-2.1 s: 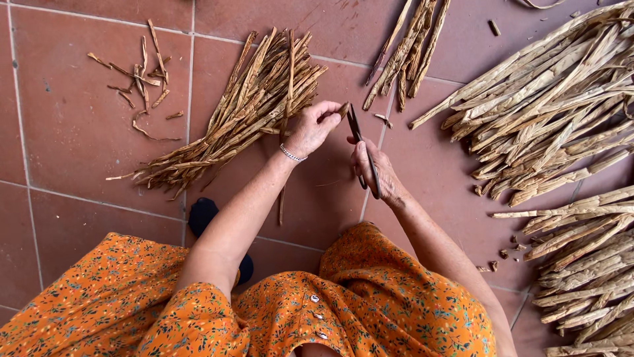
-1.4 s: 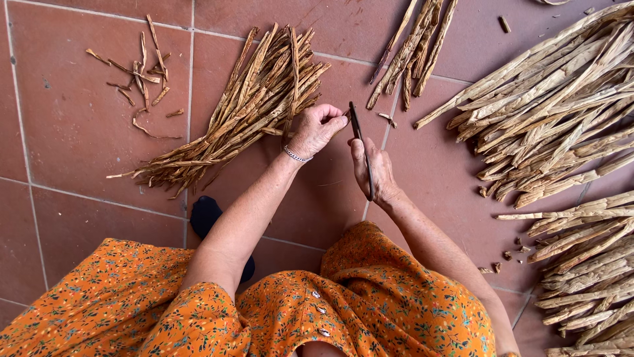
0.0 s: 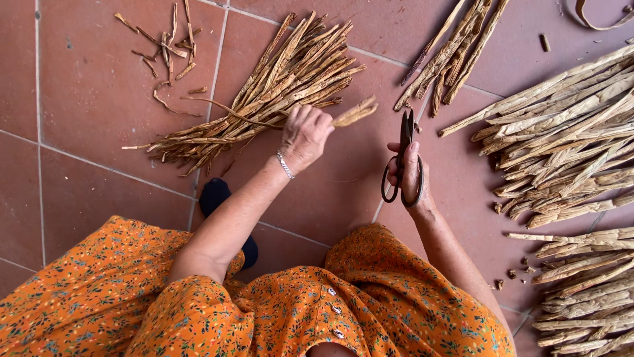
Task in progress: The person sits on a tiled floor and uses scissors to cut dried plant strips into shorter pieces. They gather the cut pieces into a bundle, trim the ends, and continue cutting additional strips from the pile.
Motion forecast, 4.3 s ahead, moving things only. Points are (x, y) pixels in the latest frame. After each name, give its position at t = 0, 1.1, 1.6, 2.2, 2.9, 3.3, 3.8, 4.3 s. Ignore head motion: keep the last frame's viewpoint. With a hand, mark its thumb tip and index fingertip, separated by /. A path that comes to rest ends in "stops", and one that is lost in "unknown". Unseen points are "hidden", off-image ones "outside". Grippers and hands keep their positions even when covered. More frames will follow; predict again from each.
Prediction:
black metal scissors: (404, 159) (388, 159) (371, 152) (370, 156) (381, 156) (379, 155) (367, 151) (367, 149)
dried plant strip with a wide end: (287, 127) (269, 155) (269, 155) (269, 155) hidden hidden hidden hidden
long pale dried plant strip: hidden (299, 100) (316, 140) (306, 151) (272, 154) stops
brown dried plant strip: hidden hidden hidden hidden (291, 112) (290, 118) (293, 130) (300, 143)
left hand: (332, 127)/(325, 123) (335, 92)/(329, 85) (348, 121)/(348, 116) (356, 125)/(355, 128) (328, 106)/(323, 101) (325, 104)/(319, 102) (330, 112)/(328, 112) (340, 127)/(337, 126)
right hand: (416, 142)/(390, 148) (392, 146)/(375, 147) (370, 140)/(360, 140) (365, 147)/(361, 147) (383, 142)/(369, 148) (381, 142)/(367, 148) (364, 138)/(359, 143) (366, 134)/(358, 141)

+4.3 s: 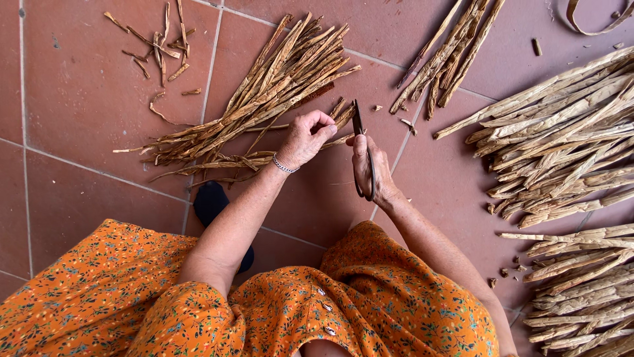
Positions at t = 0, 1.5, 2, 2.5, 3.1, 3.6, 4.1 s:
black metal scissors: (362, 150) (374, 156) (375, 157) (377, 152) (373, 143) (393, 145) (378, 150)
tan dried plant strip: hidden hidden hidden (301, 88) (295, 133) (289, 144) hidden
left hand: (335, 128)/(332, 127) (310, 96)/(309, 79) (309, 108)/(309, 95) (339, 64)/(335, 66) (347, 124)/(343, 125) (338, 126)/(331, 127) (327, 87)/(322, 88)
right hand: (361, 135)/(353, 142) (379, 141)/(361, 148) (380, 142)/(363, 148) (383, 137)/(365, 142) (375, 128)/(360, 133) (401, 129)/(376, 139) (382, 135)/(365, 140)

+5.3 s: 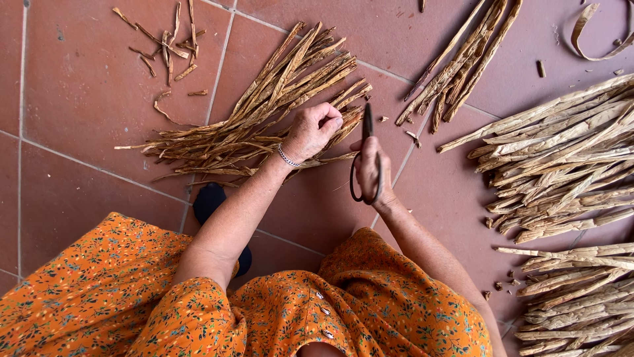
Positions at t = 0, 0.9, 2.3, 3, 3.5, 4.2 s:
black metal scissors: (368, 154) (372, 147) (380, 148) (373, 146) (364, 133) (365, 133)
slender dried plant strip: hidden hidden (284, 93) (293, 86) (293, 121) (293, 127)
left hand: (340, 119)/(338, 120) (339, 94)/(335, 94) (325, 60)/(323, 62) (337, 63)/(331, 67) (338, 97)/(341, 98) (340, 103)/(341, 106)
right hand: (376, 139)/(357, 148) (375, 133)/(361, 136) (389, 130)/(365, 140) (379, 130)/(360, 137) (364, 117)/(353, 127) (363, 120)/(356, 127)

